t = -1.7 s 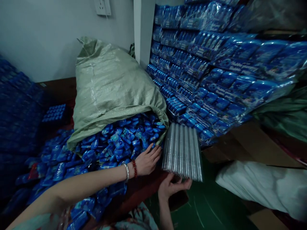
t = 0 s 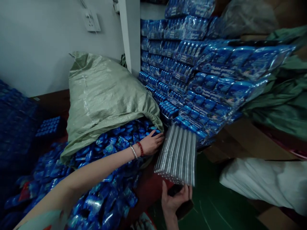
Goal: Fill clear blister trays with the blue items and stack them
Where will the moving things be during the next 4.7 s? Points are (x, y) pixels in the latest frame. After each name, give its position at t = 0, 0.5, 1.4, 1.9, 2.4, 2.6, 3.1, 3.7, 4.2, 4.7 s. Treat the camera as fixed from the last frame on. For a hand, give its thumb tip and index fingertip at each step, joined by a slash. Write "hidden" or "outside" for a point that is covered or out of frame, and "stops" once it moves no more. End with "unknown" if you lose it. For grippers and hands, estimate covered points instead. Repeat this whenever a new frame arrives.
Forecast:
stack of clear blister trays: (177, 155) (175, 157) (164, 138) (162, 148) stops
right hand: (163, 180)/(185, 183) (171, 179)/(191, 173) (164, 158)/(169, 146) (161, 190)/(171, 178) outside/(122, 202) outside/(109, 210) outside/(93, 213) outside outside outside

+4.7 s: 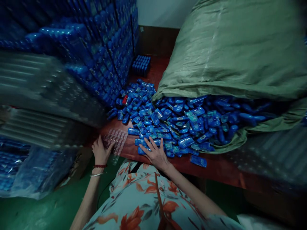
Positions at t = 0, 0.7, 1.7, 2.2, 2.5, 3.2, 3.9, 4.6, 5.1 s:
clear blister tray: (115, 143) (118, 166) (159, 162) (155, 154) (159, 155) stops
small blue packet: hidden hidden (169, 146) (174, 143) (166, 146) (163, 146) (161, 147) (166, 144) (164, 143)
small blue packet: hidden hidden (147, 136) (147, 136) (147, 136) (146, 131) (154, 142) (161, 142) (156, 142)
left hand: (114, 141)/(101, 134) (115, 158)/(116, 154) (155, 151)/(156, 147) (144, 150)/(144, 145) (147, 155)/(150, 150) (150, 139)/(152, 136) (150, 144)/(152, 141) (153, 145)/(159, 139) (146, 137)/(145, 131)
right hand: (143, 153)/(140, 145) (128, 138)/(127, 127) (171, 152)/(169, 146) (179, 150)/(178, 145) (170, 150)/(166, 145) (168, 151)/(160, 147) (163, 151)/(158, 145) (165, 151)/(164, 142) (195, 162)/(199, 160)

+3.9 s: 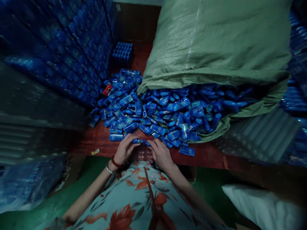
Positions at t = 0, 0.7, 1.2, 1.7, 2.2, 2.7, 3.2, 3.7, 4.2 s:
small blue packet: (139, 141) (147, 139) (141, 140) stops
small blue packet: (187, 151) (187, 151) (184, 153) (159, 150) (149, 144) stops
small blue packet: hidden (131, 130) (131, 132) (127, 135) (139, 144) (140, 148) (141, 148) (141, 144) (141, 144)
small blue packet: hidden hidden hidden hidden (127, 134) (127, 134) (127, 134) (127, 135) (126, 142)
left hand: (137, 142)/(139, 138) (141, 142)/(146, 135) (133, 135)/(132, 129) (126, 138)/(125, 136) (138, 146)/(140, 141) (137, 150)/(139, 145) (138, 147)/(142, 145) (127, 140)/(126, 132) (122, 147)/(126, 139)
right hand: (151, 147)/(147, 141) (153, 147)/(151, 138) (183, 153)/(187, 149) (162, 154)/(161, 145) (152, 148)/(145, 143) (155, 150)/(148, 142) (145, 151)/(142, 146) (148, 145)/(146, 139) (161, 136)/(160, 130)

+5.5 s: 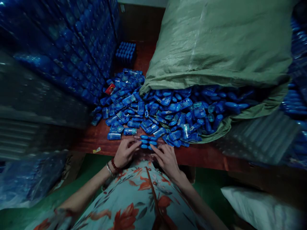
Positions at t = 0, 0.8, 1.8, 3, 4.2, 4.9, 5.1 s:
small blue packet: (144, 146) (135, 145) stops
small blue packet: (130, 132) (127, 133) (141, 152) (136, 148) stops
small blue packet: (160, 132) (159, 133) (149, 154) (144, 150) stops
small blue packet: (114, 136) (114, 136) (114, 136) (112, 135) (136, 155) (136, 153) (135, 152)
small blue packet: hidden hidden hidden (147, 125) (146, 158) (143, 155) (143, 154)
left hand: (136, 147)/(140, 141) (121, 137)/(125, 130) (140, 156)/(142, 153) (114, 135)/(110, 130) (132, 158)/(137, 154) (133, 157)/(139, 152) (133, 136)/(141, 132)
right hand: (157, 152)/(150, 145) (161, 135)/(160, 130) (154, 156)/(148, 152) (157, 128)/(146, 123) (155, 163)/(149, 156) (151, 157)/(144, 150) (163, 137)/(154, 131)

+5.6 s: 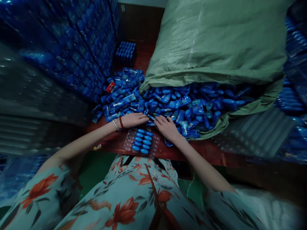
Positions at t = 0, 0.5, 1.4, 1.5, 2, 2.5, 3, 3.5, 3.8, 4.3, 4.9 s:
small blue packet: (144, 119) (129, 156) (135, 152) (135, 150) (135, 154) stops
small blue packet: (153, 119) (150, 158) (144, 153) (144, 151) (144, 155) stops
small blue packet: hidden hidden hidden hidden (127, 121) (134, 123) (129, 130) stops
small blue packet: hidden hidden hidden hidden (150, 121) (158, 125) (154, 131) stops
left hand: (144, 121)/(149, 121) (125, 161)/(128, 156) (135, 157)/(140, 150) (134, 156)/(140, 149) (132, 125)/(128, 123) (130, 124)/(130, 123) (127, 133)/(132, 131) (130, 134)/(135, 130) (116, 118)/(119, 121) (120, 133)/(120, 123) (120, 125)/(115, 117)
right hand: (158, 124)/(153, 121) (156, 163)/(153, 158) (143, 156)/(141, 155) (143, 155)/(141, 155) (155, 123)/(154, 122) (160, 127)/(158, 123) (159, 133)/(153, 128) (157, 134)/(151, 128) (160, 125)/(150, 124) (142, 124)/(142, 122) (167, 141)/(163, 140)

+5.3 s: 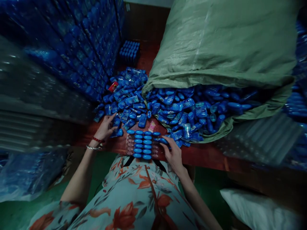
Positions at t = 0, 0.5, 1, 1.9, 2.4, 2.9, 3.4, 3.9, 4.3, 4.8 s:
small blue packet: (117, 133) (123, 133) (129, 137) stops
small blue packet: (162, 141) (156, 139) stops
small blue packet: hidden hidden (114, 133) (119, 132) (125, 142) (129, 143) stops
small blue packet: hidden hidden hidden (135, 121) (159, 144) (156, 143) stops
small blue packet: hidden hidden hidden hidden (129, 125) (129, 125) (129, 125) (129, 124) (128, 120) (121, 150)
small blue packet: hidden hidden hidden hidden (141, 117) (141, 117) (141, 117) (139, 119) (144, 118) (160, 150)
left hand: (117, 126)/(116, 113) (124, 136)/(121, 130) (126, 140)/(132, 135) (119, 136)/(120, 130) (121, 145)/(125, 139) (126, 149)/(131, 141) (128, 148)/(134, 143) (130, 123)/(134, 122) (127, 125)/(131, 122) (120, 152)/(118, 149)
right hand: (164, 143)/(161, 137) (162, 143)/(153, 136) (161, 143)/(153, 138) (135, 123)/(136, 125) (163, 147)/(162, 142) (163, 146)/(156, 144) (156, 148)/(152, 145) (146, 119)/(141, 119) (150, 122)/(144, 116) (167, 154)/(162, 148)

